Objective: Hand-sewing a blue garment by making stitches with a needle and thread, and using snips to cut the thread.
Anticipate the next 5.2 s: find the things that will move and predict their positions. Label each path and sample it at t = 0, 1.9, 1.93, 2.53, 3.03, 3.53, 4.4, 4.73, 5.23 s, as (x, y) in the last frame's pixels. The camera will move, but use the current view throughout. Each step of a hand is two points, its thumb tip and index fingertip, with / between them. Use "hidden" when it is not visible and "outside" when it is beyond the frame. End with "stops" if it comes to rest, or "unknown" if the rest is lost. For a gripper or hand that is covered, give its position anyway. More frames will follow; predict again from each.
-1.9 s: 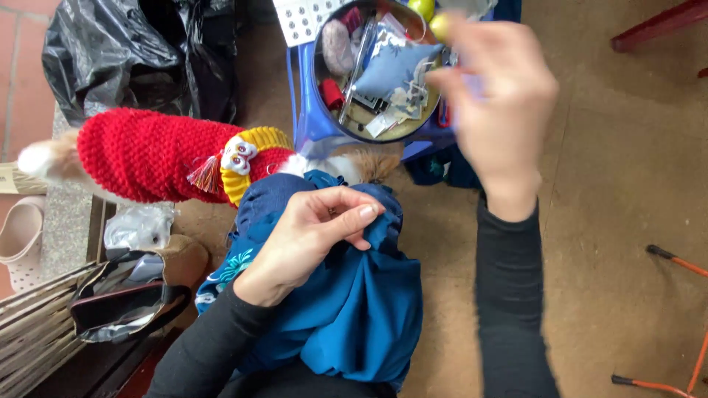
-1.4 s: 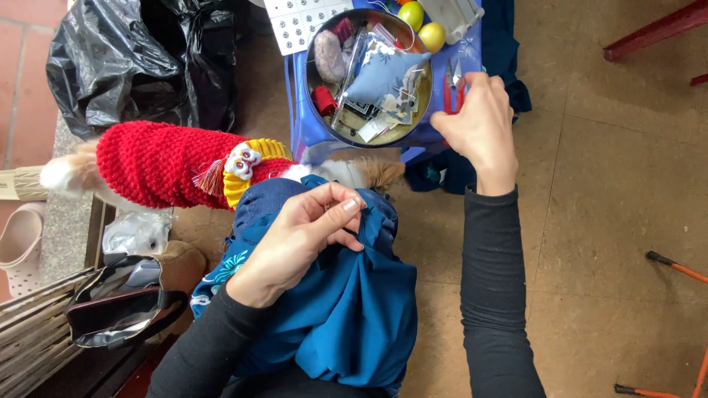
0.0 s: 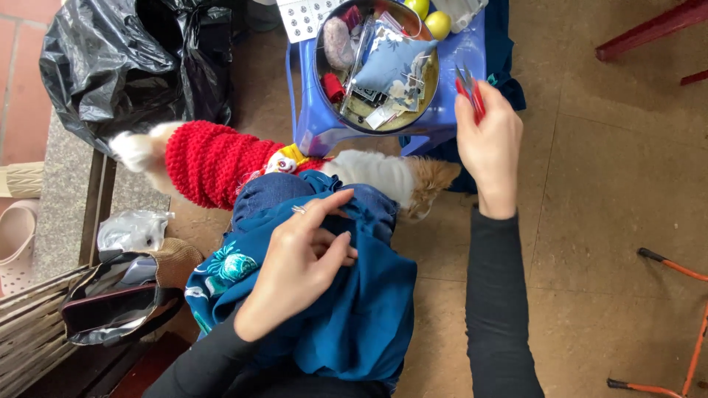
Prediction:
blue embroidered garment: (337, 293) (395, 161) (396, 158) (416, 239) (316, 235) (330, 255) (332, 218) (329, 227) (328, 219)
red thread snips: (470, 94) hidden hidden (431, 87) stops
left hand: (344, 239)/(350, 190) outside outside (179, 81)/(192, 65) (222, 266)/(206, 204) (282, 338)/(289, 315) (200, 189)/(185, 161) (321, 301)/(311, 294) (330, 306)/(325, 275)
right hand: (452, 100)/(469, 87) outside/(672, 173) outside/(684, 193) outside (425, 353)/(432, 366) (468, 388)/(488, 381) (337, 296)/(339, 297) (329, 299)/(334, 312) (349, 367)/(365, 357)

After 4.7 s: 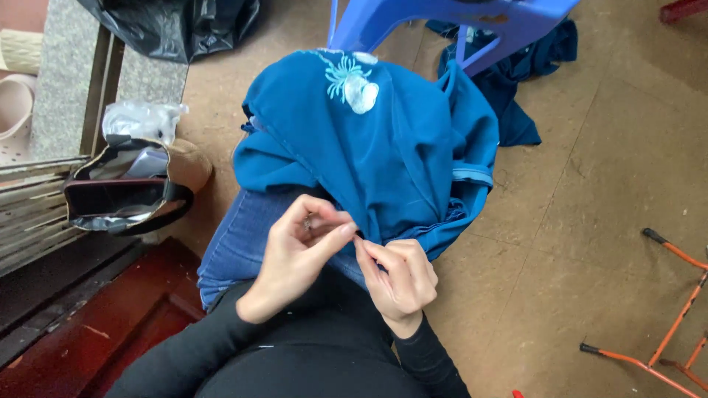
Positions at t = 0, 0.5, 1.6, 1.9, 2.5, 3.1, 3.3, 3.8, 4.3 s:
blue embroidered garment: (365, 155) (365, 146) (354, 156) (366, 167) (355, 153) (358, 142) (356, 143) (359, 150) (354, 156)
red thread snips: outside outside outside outside (488, 151) (397, 237) (442, 238) (485, 226) (427, 278)
left hand: (348, 229)/(337, 221) (359, 234)/(357, 202) (371, 246)/(367, 187) (374, 250)/(373, 192) (370, 243)/(369, 182) (368, 249)/(366, 184) (361, 257)/(363, 182) (153, 252)/(181, 213) (320, 209)/(329, 193)
right hand: (360, 226)/(365, 239) (370, 300)/(391, 290) (488, 155)/(485, 145) outside (492, 169)/(486, 144) (404, 244)/(406, 225) (423, 250)/(435, 215) (442, 237)/(457, 204) (394, 260)/(400, 257)

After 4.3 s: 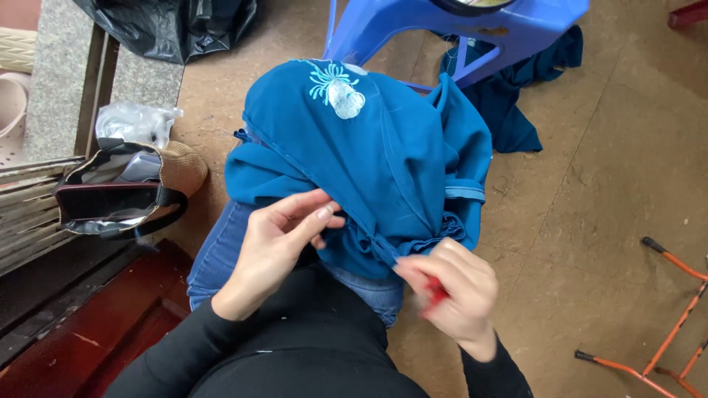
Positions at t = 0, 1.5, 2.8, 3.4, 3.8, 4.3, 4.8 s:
red thread snips: (433, 292) (431, 287) (414, 256) (356, 252) (306, 201) (299, 203) (313, 213)
left hand: (324, 214)/(333, 197) (277, 156)/(289, 163) (260, 167)/(267, 178) (266, 179)/(271, 193) (269, 187)/(276, 180) (250, 189)/(254, 182) (284, 222)/(288, 224)
right hand: (398, 268)/(404, 267) (396, 266)/(399, 268) (384, 247)/(388, 254) (321, 218)/(325, 217) (282, 186)/(282, 185) (283, 188)/(281, 188) (303, 183)/(296, 189)

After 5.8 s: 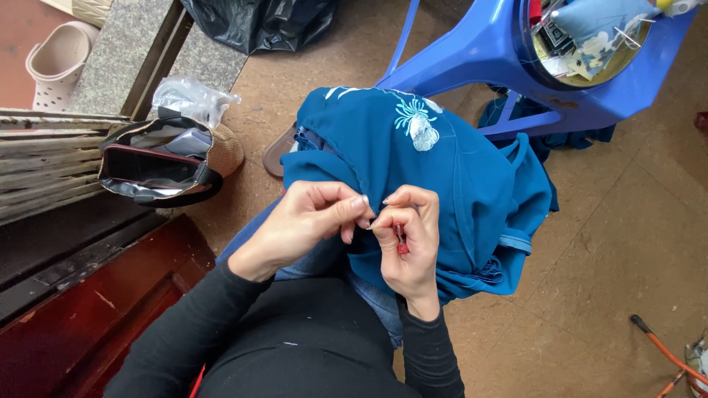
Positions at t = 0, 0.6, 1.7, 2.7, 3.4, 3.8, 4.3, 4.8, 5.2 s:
blue embroidered garment: (431, 182) (430, 181) (429, 181) (448, 210) stops
red thread snips: (400, 241) (398, 245) (401, 240) (396, 259) (642, 96) stops
sewing needle: hidden hidden hidden hidden hidden (630, 68) (626, 98) (536, 168) (533, 172)
strand of blue thread: hidden hidden (368, 220) (353, 226) (355, 158) hidden hidden hidden hidden
left hand: (366, 197)/(370, 215) (365, 213)/(365, 226) (352, 235)/(357, 245) (348, 196)/(339, 173) (352, 166)/(356, 153) (471, 124)/(488, 108) (600, 94)/(613, 73) (521, 180)/(519, 145) (515, 184)/(516, 150)
right hand: (376, 217)/(374, 226) (372, 220)/(373, 227) (385, 207)/(381, 216) (355, 232)/(362, 241) (622, 79)/(641, 67) (626, 72)/(647, 58) (626, 101)/(616, 112) (610, 158)/(585, 165) (561, 168)/(549, 178)

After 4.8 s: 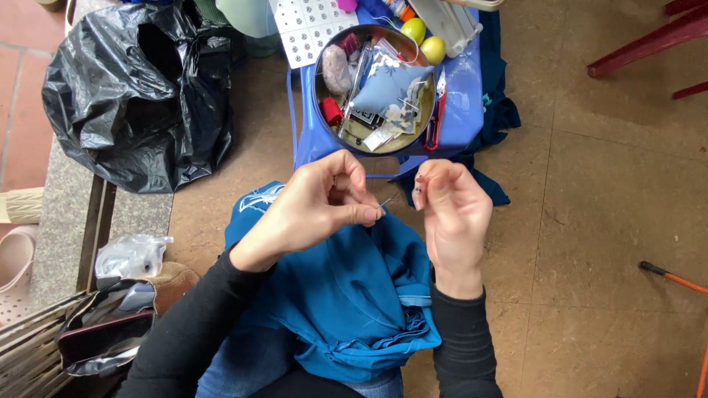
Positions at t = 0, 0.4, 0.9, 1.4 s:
left hand: (377, 220)/(362, 191) (373, 225)/(358, 199) (277, 173)/(278, 141) (286, 141)/(293, 109)
right hand: (432, 173)/(425, 183) (404, 195)/(401, 205) (594, 210)/(601, 213) (480, 122)/(487, 113)

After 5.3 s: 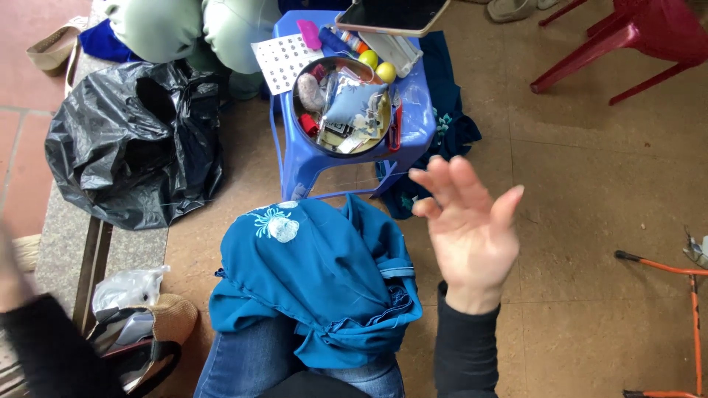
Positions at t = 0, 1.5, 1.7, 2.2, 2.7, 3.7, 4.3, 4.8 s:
sewing needle: hidden hidden (307, 248) (331, 265) stops
left hand: (44, 146)/(35, 150) (290, 237)/(294, 222) (307, 257)/(306, 243) (333, 281)/(325, 266) (332, 279)/(324, 267) (333, 282)/(329, 273) stops
right hand: (521, 193)/(459, 159) (414, 361)/(412, 345) (427, 383)/(424, 357) (326, 276)/(338, 266) (322, 272)/(333, 262) (325, 278)/(334, 268) stops

